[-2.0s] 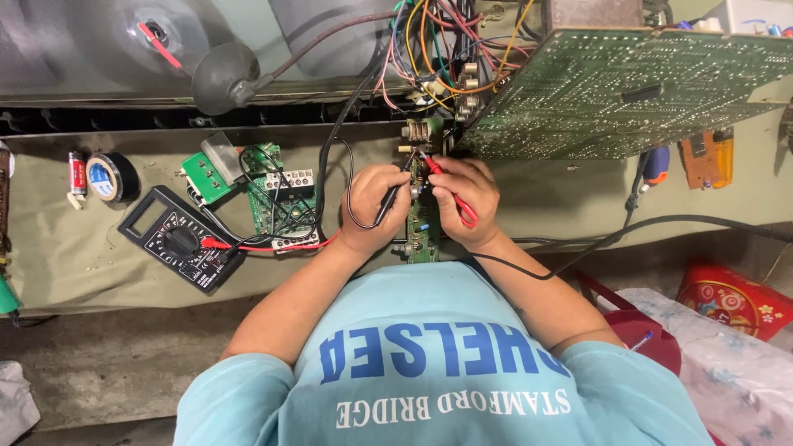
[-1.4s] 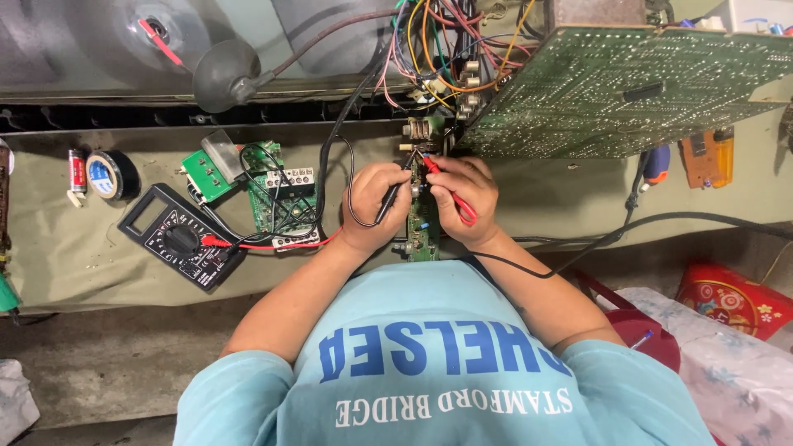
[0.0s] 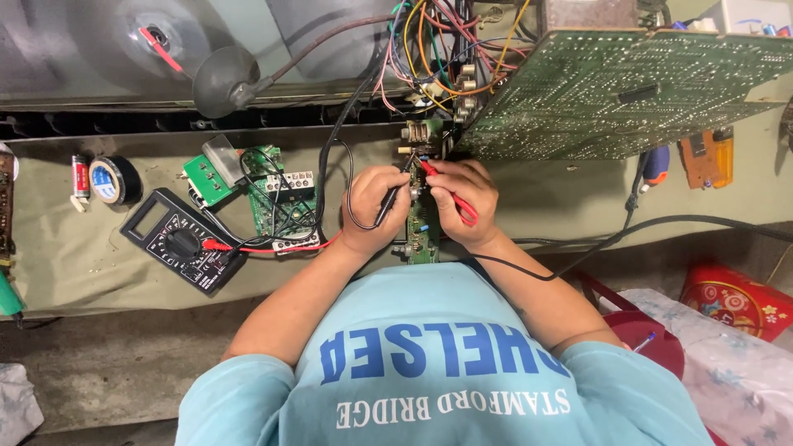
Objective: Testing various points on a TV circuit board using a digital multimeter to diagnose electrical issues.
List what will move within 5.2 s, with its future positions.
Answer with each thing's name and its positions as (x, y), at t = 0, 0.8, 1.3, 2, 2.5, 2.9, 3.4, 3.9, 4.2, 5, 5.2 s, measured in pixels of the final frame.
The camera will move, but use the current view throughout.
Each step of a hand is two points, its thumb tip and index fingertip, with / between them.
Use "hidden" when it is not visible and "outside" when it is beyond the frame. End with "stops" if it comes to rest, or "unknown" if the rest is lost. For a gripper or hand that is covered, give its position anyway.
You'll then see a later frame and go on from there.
red multimeter probe: (446, 190) (446, 190) (447, 190) (447, 190) (449, 195) (473, 189) (471, 187) (472, 187) (475, 190) (475, 188) (482, 199)
black multimeter probe: (389, 198) (388, 199) (389, 200) (389, 200) (387, 199) (379, 194) (370, 205) stops
left hand: (404, 182)/(409, 180) (404, 183)/(408, 179) (404, 182)/(409, 180) (405, 183)/(409, 181) (403, 182)/(409, 179) (396, 183)/(398, 180) (396, 189)/(394, 191) stops
right hand: (434, 189)/(428, 181) (434, 189)/(427, 181) (435, 190)/(428, 180) (434, 189)/(428, 180) (432, 188)/(430, 182) (461, 174)/(451, 179) (457, 175)/(451, 174) (457, 176)/(455, 178) (467, 178)/(458, 177) (471, 175)/(458, 174) (471, 188)/(459, 199)

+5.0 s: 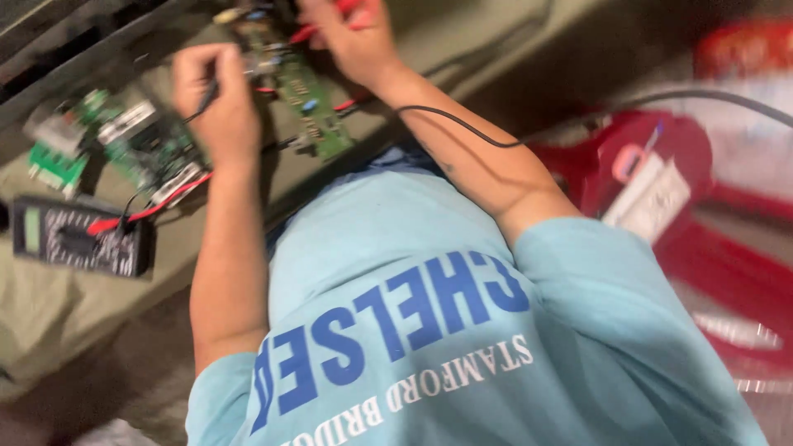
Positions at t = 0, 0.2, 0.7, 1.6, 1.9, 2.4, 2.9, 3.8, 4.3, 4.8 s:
red multimeter probe: (328, 17) (325, 16) (328, 2) (315, 11) (314, 24) (329, 19) (298, 40) (337, 38) (344, 34) (345, 33)
black multimeter probe: (209, 94) (210, 94) (224, 85) (221, 100) (215, 93) (208, 91) (215, 85) (203, 92) (203, 88) (205, 84)
left hand: (226, 53)/(232, 59) (221, 52)/(226, 60) (232, 54)/(233, 62) (233, 58)/(231, 59) (221, 48)/(223, 47) (214, 45)/(220, 52) (227, 47)/(224, 40) (213, 52)/(214, 48) (208, 49)/(212, 47) (214, 48)/(215, 46)
right hand: outside/(301, 11) (293, 2)/(302, 33) outside/(311, 26) (280, 3)/(290, 22) (281, 22)/(288, 34) (305, 5)/(310, 25) (280, 46)/(276, 36) (305, 23)/(329, 48) (316, 15)/(332, 46) (316, 19)/(334, 42)

